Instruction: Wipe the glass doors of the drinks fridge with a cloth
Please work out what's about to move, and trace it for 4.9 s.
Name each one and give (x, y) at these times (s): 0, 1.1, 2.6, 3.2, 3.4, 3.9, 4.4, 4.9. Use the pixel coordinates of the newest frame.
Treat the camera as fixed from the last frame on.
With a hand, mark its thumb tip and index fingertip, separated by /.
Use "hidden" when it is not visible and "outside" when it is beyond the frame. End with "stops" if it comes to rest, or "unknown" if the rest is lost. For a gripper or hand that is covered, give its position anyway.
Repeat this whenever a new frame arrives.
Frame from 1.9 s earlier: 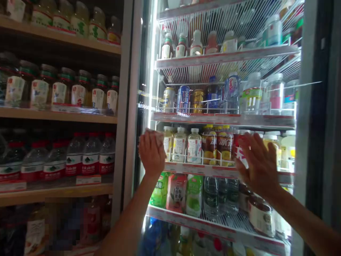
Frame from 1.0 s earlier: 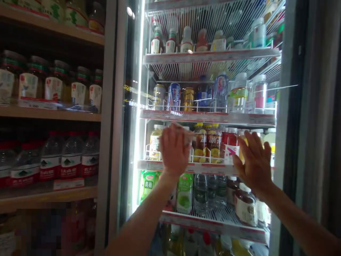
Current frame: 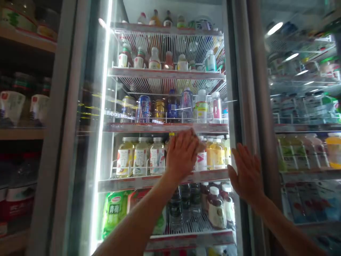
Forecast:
pale pinkish cleaning cloth: (186, 142) (196, 182) (112, 164) (121, 170) (143, 158) (172, 167) (139, 140) (104, 165)
left hand: (200, 156)/(201, 142) (199, 196)/(209, 184) (130, 179)/(126, 163) (130, 178)/(126, 162) (145, 168)/(139, 152) (170, 172)/(172, 157) (153, 150)/(149, 136) (132, 172)/(123, 157)
right hand: (227, 167)/(232, 150) (230, 189)/(231, 172) (182, 186)/(176, 172) (187, 181)/(184, 166) (193, 175)/(192, 160) (203, 170)/(204, 153) (214, 168)/(217, 151) (206, 176)/(209, 159)

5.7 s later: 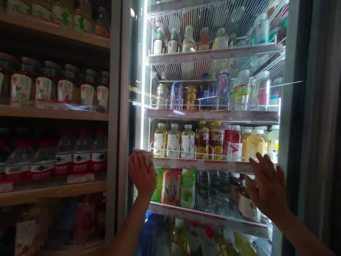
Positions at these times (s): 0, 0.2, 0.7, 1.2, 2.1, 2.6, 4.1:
pale pinkish cleaning cloth: (143, 158) (185, 170) (195, 152) (217, 147) (278, 166) (255, 174) (170, 160)
left hand: (160, 165)/(152, 153) (180, 173)/(180, 160) (201, 168)/(197, 150) (166, 165)/(158, 150) (166, 165)/(158, 152) (166, 170)/(160, 157) (145, 186)/(141, 173)
right hand: (242, 176)/(246, 159) (230, 180)/(231, 163) (214, 182)/(212, 165) (210, 162)/(207, 147) (238, 178)/(243, 164) (242, 188)/(248, 175) (172, 164)/(161, 153)

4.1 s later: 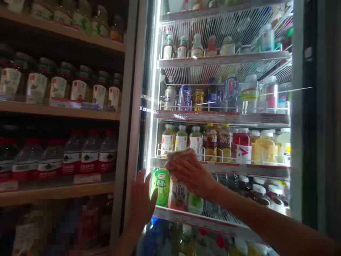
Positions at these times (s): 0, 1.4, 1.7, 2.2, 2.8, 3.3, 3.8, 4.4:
pale pinkish cleaning cloth: (181, 159) (214, 205) (233, 185) (272, 237) (277, 204) (212, 240) (183, 208) (154, 245)
left hand: (154, 186)/(151, 172) (171, 216)/(171, 198) (186, 220)/(186, 201) (207, 223)/(208, 203) (203, 232)/(202, 213) (179, 229)/(180, 210) (155, 223)/(157, 205) (129, 231)/(133, 211)
right hand: (183, 163)/(173, 151) (212, 224)/(200, 207) (223, 220)/(217, 201) (262, 237)/(255, 215) (264, 241)/(259, 219) (219, 250)/(203, 232) (186, 245)/(171, 228) outside/(142, 245)

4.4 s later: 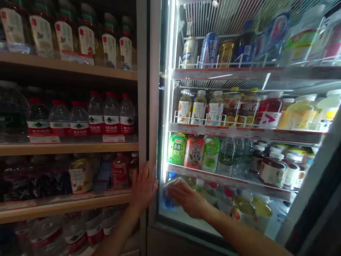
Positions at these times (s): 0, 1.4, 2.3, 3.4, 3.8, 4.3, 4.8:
pale pinkish cleaning cloth: (174, 188) (245, 147) (275, 131) (267, 128) (259, 108) (218, 105) (186, 102)
left hand: (153, 178)/(155, 164) (204, 144)/(204, 129) (213, 142)/(211, 128) (211, 141)/(210, 126) (198, 134)/(195, 120) (177, 131)/(171, 118) (166, 128)/(161, 114)
right hand: (177, 197)/(165, 187) (239, 152)/(231, 140) (264, 147)/(263, 131) (262, 137)/(261, 120) (242, 127)/(236, 113) (212, 125)/(204, 113) (185, 117)/(175, 110)

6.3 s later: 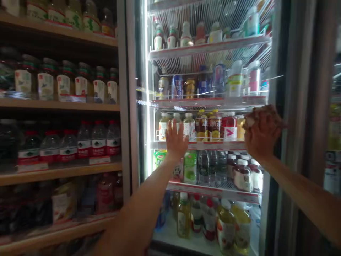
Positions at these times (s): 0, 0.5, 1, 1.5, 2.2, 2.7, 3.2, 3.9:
pale pinkish cleaning cloth: (263, 120) (218, 172) (248, 160) (234, 187) (227, 175) (215, 131) (223, 42) (236, 29)
left hand: (186, 137)/(183, 125) (186, 163)/(184, 150) (183, 178)/(183, 163) (180, 185)/(181, 172) (180, 184)/(182, 170) (182, 138)/(183, 122) (170, 84)/(170, 64) (180, 66)/(176, 48)
right hand: (241, 135)/(244, 125) (218, 178)/(210, 169) (231, 178)/(228, 166) (234, 194)/(225, 185) (219, 189)/(210, 179) (215, 144)/(207, 132) (203, 73)/(198, 55) (234, 43)/(228, 26)

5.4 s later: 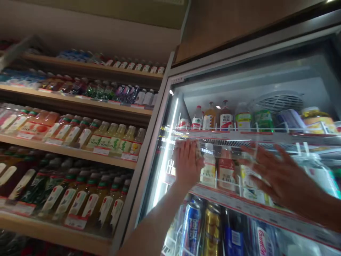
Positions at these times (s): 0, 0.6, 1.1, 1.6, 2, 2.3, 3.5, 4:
pale pinkish cleaning cloth: (189, 151) (196, 124) (267, 114) outside (265, 136) (254, 143) (220, 158) (182, 146)
left hand: (194, 153)/(187, 140) (219, 127)/(210, 116) (289, 123)/(283, 108) outside (268, 145)/(266, 128) (260, 154)/(255, 135) (214, 165)/(214, 148) (202, 156)/(199, 143)
right hand: (247, 177)/(234, 163) outside outside unknown

